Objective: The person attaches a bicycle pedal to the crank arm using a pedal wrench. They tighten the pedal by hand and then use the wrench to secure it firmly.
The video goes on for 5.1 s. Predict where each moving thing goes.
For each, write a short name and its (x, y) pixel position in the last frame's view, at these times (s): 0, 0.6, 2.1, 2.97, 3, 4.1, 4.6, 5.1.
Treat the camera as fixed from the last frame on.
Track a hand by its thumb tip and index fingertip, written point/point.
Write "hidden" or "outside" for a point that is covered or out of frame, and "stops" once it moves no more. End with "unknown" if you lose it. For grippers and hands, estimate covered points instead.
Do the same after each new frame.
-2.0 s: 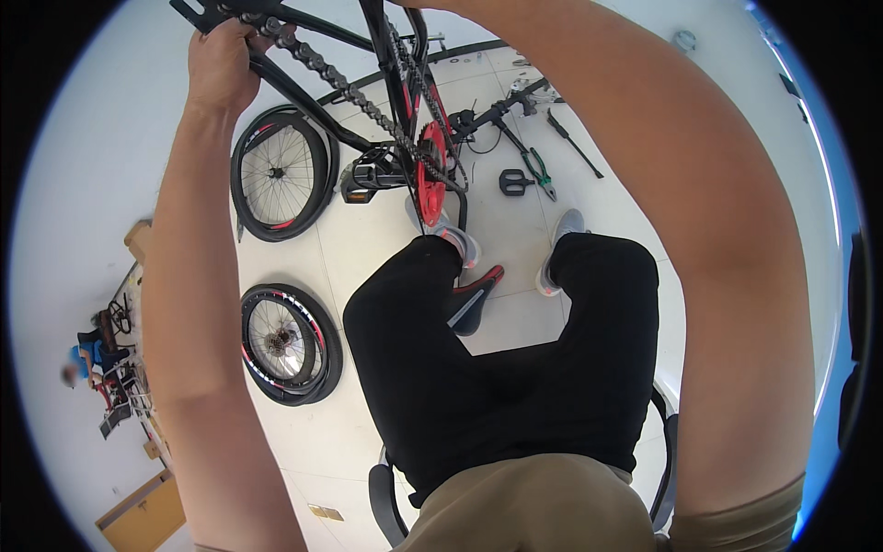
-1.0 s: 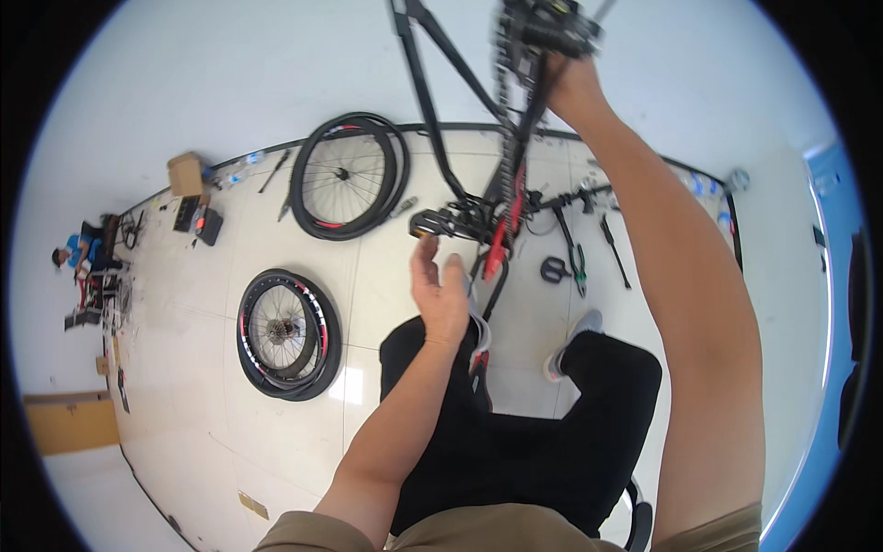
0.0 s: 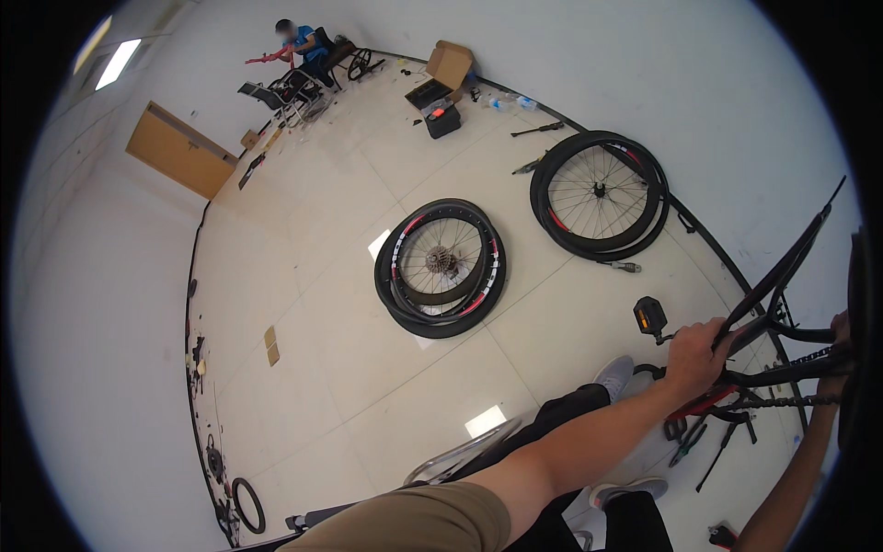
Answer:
black and red bicycle frame with crankset: (745, 367) (727, 356) (730, 357) (737, 367) (739, 369) (742, 356) stops
black bicycle pedal: (675, 428) (675, 428) (655, 455) (645, 443) (642, 442) (738, 449) (755, 449) (752, 445)
left hand: (728, 336)/(723, 326) (711, 329)/(704, 320) (704, 327)/(697, 290) (714, 324)/(698, 301) (717, 326)/(700, 302) (690, 366)/(703, 331) (712, 371)/(717, 361) (715, 387)/(725, 375)

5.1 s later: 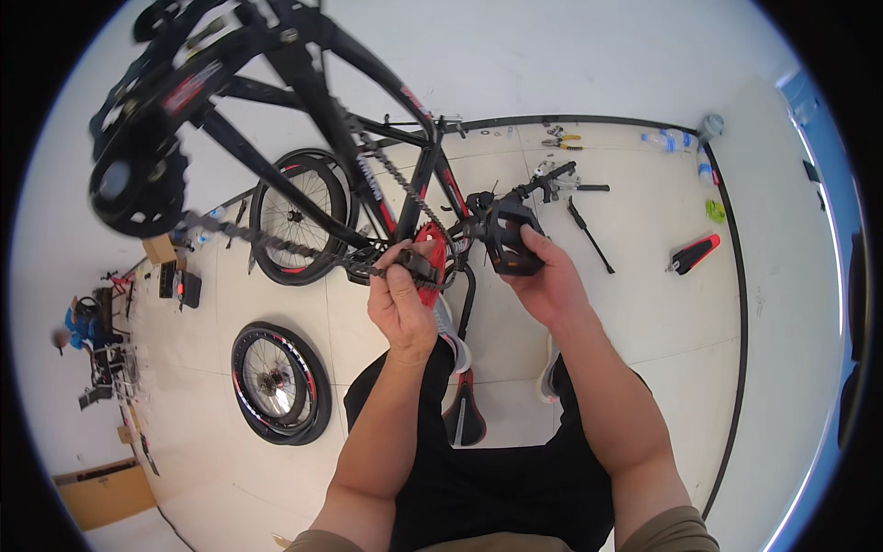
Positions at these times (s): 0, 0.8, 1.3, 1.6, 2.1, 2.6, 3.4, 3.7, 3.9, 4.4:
black and red bicycle frame with crankset: (397, 221) (411, 213) (415, 219) (414, 208) (426, 203) (457, 160) (434, 218) stops
black bicycle pedal: (512, 237) (542, 346) (533, 346) (522, 361) (524, 363) (531, 353) (541, 337) (539, 337) (541, 330) (541, 329)
left hand: (396, 267)/(406, 243) (438, 292)/(436, 264) (438, 317)/(410, 287) (433, 330)/(430, 310) (450, 316)/(460, 317) (466, 320)/(484, 317) (473, 312)/(481, 313) (470, 325)/(475, 319) stops
right hand: (528, 227)/(513, 226) (562, 342)/(547, 334) (549, 341)/(540, 337) (537, 357)/(531, 351) (536, 362)/(534, 350) (561, 340)/(544, 328) (558, 327)/(536, 326) (553, 325)/(534, 322) stops

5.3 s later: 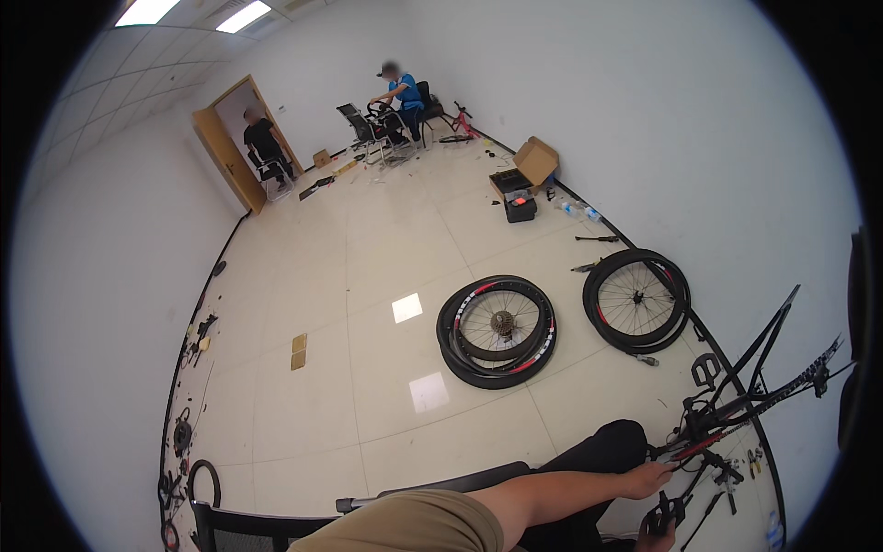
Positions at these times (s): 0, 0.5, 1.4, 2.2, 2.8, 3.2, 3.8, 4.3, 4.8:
left hand: (670, 474)/(675, 463) (670, 475)/(673, 466) (667, 475)/(673, 470) (667, 475)/(671, 472) (661, 469)/(660, 472) stops
right hand: (674, 520)/(670, 507) (674, 520)/(672, 506) (672, 520)/(669, 509) (672, 518)/(669, 505) (674, 520)/(674, 511) (660, 519)/(665, 514) stops

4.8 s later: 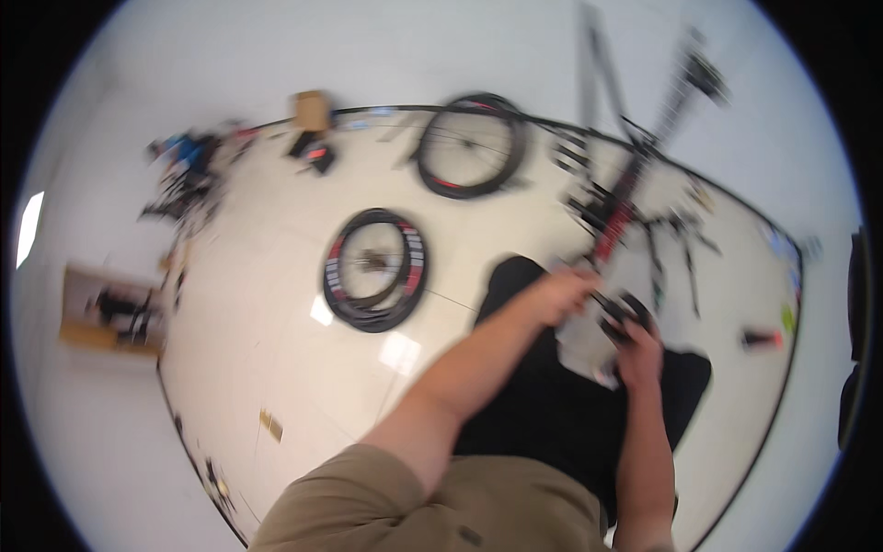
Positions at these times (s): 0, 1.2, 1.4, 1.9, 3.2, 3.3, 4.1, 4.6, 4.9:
black and red bicycle frame with crankset: (621, 186) (625, 201) (624, 201) (625, 203) (620, 203) (621, 203) (626, 204) (633, 206) (633, 205)
left hand: (600, 284)/(599, 286) (615, 288)/(600, 289) (615, 288)/(600, 290) (611, 293)/(602, 294) (614, 296)/(604, 295) (614, 297)/(604, 295) (614, 299)/(605, 295) (621, 305)/(609, 303) (622, 315)/(614, 311)
right hand: (630, 325)/(629, 303) (642, 320)/(639, 300) (643, 320)/(640, 302) (647, 317)/(638, 302) (645, 316)/(641, 301) (644, 316)/(640, 301) (641, 313)/(634, 300) (639, 315)/(636, 315) (650, 327)/(641, 322)

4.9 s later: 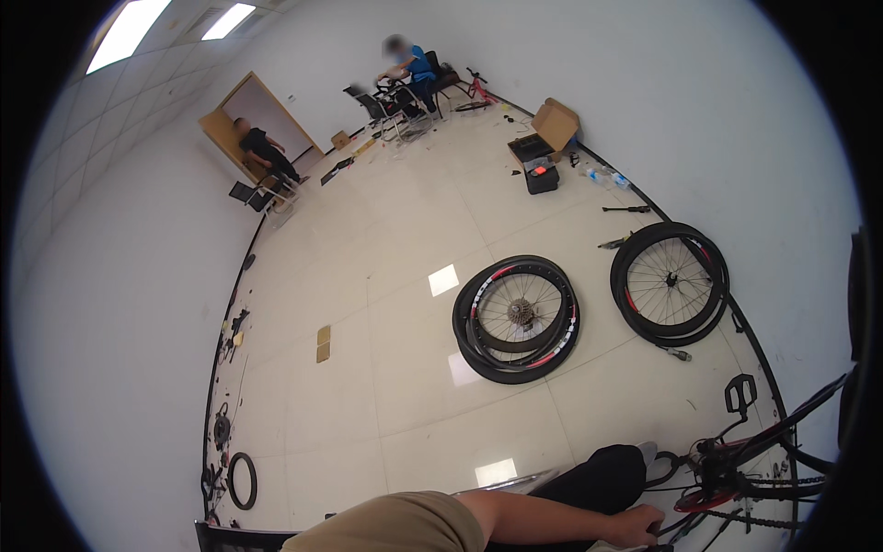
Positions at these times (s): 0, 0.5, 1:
left hand: (652, 542)/(651, 533) (648, 533)/(646, 525) (661, 525)/(658, 514)
right hand: outside outside/(654, 544) (673, 545)/(678, 529)

